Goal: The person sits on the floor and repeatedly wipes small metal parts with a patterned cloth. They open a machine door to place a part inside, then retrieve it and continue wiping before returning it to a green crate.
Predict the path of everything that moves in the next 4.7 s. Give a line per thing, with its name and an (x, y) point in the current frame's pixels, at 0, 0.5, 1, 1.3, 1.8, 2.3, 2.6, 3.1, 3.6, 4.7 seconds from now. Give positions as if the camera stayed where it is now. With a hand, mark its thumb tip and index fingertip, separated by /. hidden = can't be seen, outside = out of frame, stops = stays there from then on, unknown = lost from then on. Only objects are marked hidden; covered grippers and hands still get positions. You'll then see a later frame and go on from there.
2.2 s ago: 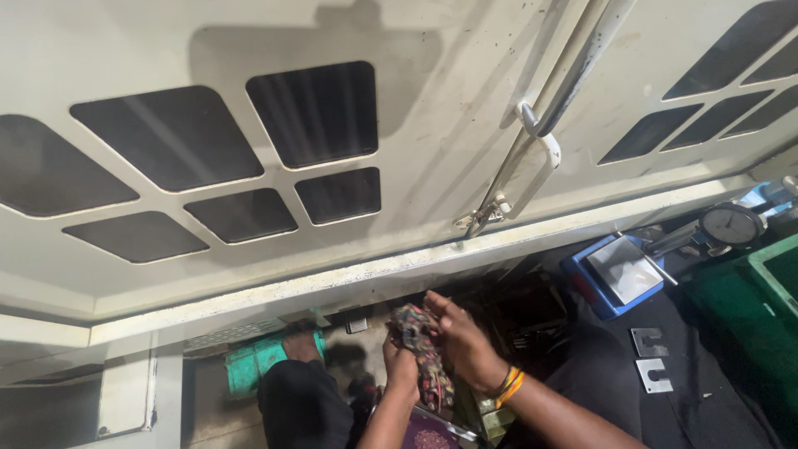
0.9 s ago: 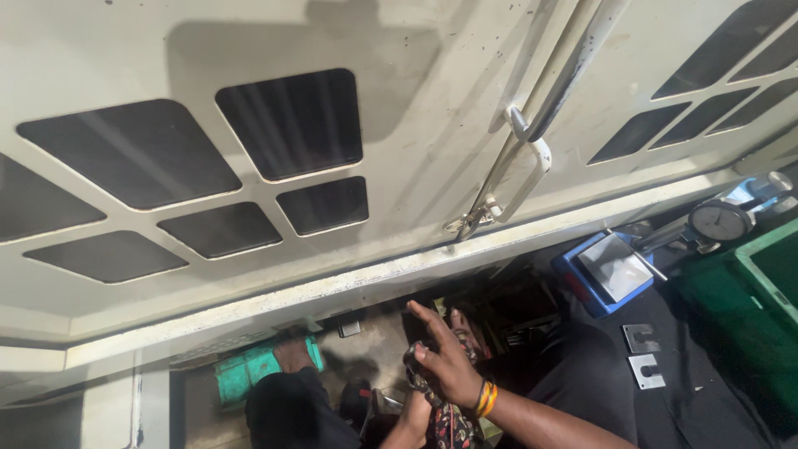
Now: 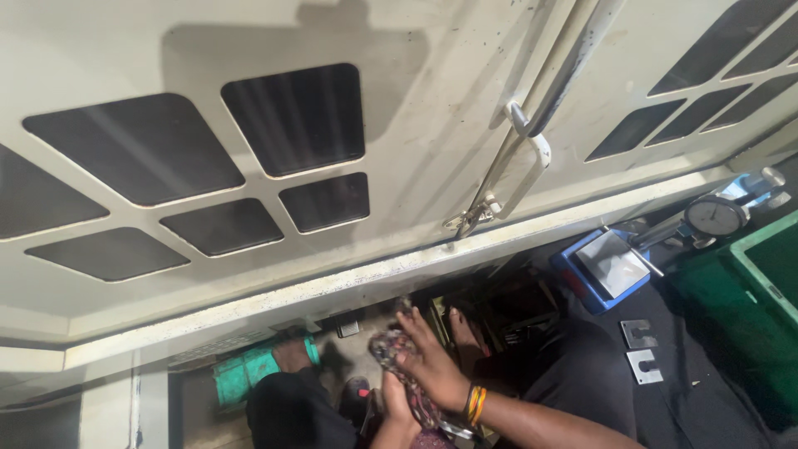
dark floral patterned cloth: (403, 369) (405, 358) (380, 345) (388, 333) (368, 340) (411, 336) (408, 341) (423, 321) (406, 360) (402, 359)
left hand: (390, 354)/(411, 339) (395, 342)/(408, 333) (362, 340)/(381, 331) (371, 338)/(392, 325) (359, 334)/(348, 340) (394, 352)/(399, 334) (388, 347)/(402, 330) (390, 350)/(414, 336) (389, 352)/(424, 334) (389, 357)/(421, 341)
right hand: (399, 358)/(400, 316) (403, 357)/(398, 340) (400, 393)/(395, 335) (415, 356)/(404, 319) (412, 367)/(420, 318) (415, 355)/(423, 323) (408, 371)/(418, 329) (429, 345)/(453, 312) (402, 389)/(411, 371) (413, 400)/(427, 383)

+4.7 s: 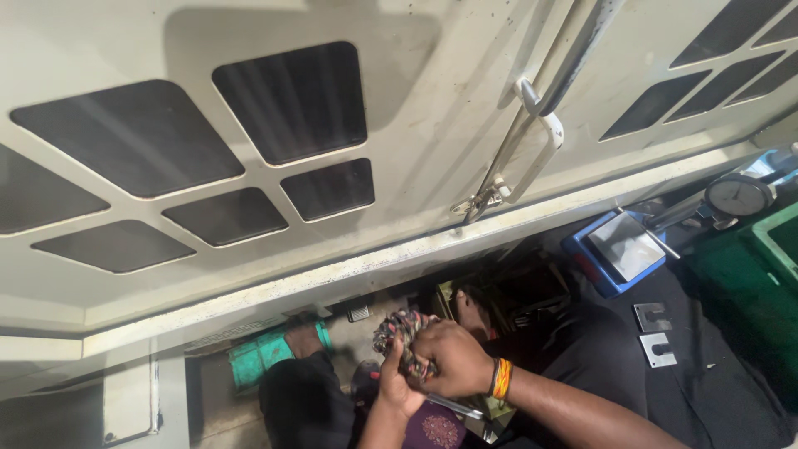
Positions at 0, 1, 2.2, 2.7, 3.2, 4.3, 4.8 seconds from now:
dark floral patterned cloth: (407, 339) (412, 328) (410, 348) (427, 372) (422, 371) (422, 367) (377, 335)
left hand: (394, 337)/(426, 320) (407, 331)/(435, 321) (412, 334)/(430, 325) (410, 333)/(454, 328) (385, 326)/(435, 304) (383, 328)/(415, 331) (340, 326)/(375, 313)
right hand: (417, 379)/(431, 362) (421, 361)/(434, 351) (425, 387)/(429, 371) (439, 402)/(435, 392) (414, 373)/(410, 369) (415, 332)/(422, 297) (420, 386)/(394, 327)

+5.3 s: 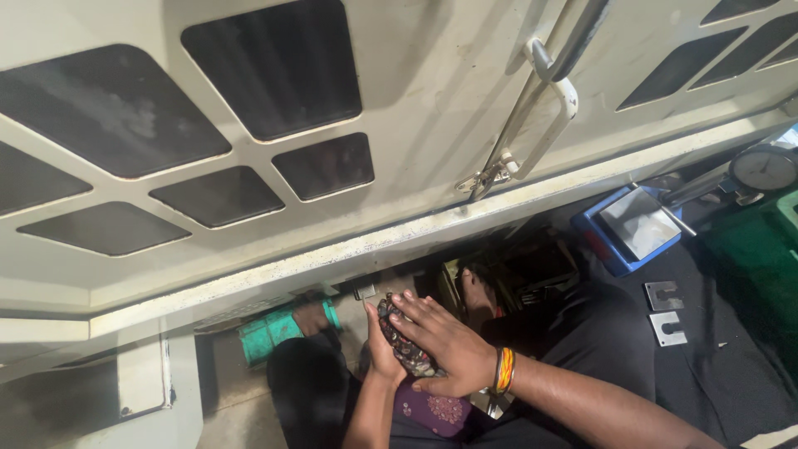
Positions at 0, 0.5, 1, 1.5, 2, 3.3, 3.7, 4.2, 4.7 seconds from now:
dark floral patterned cloth: (405, 339) (415, 359) (412, 352) (423, 350) (421, 345) (423, 339) stops
left hand: (364, 304)/(412, 295) (373, 311)/(423, 300) (372, 310)/(424, 296) (382, 308)/(435, 288) (379, 308)/(423, 289) (406, 305)/(425, 298) stops
right hand: (420, 386)/(394, 313) (422, 409)/(390, 325) (429, 383)/(390, 322) (426, 370)/(407, 314) (424, 368)/(408, 306) (429, 371)/(414, 299) stops

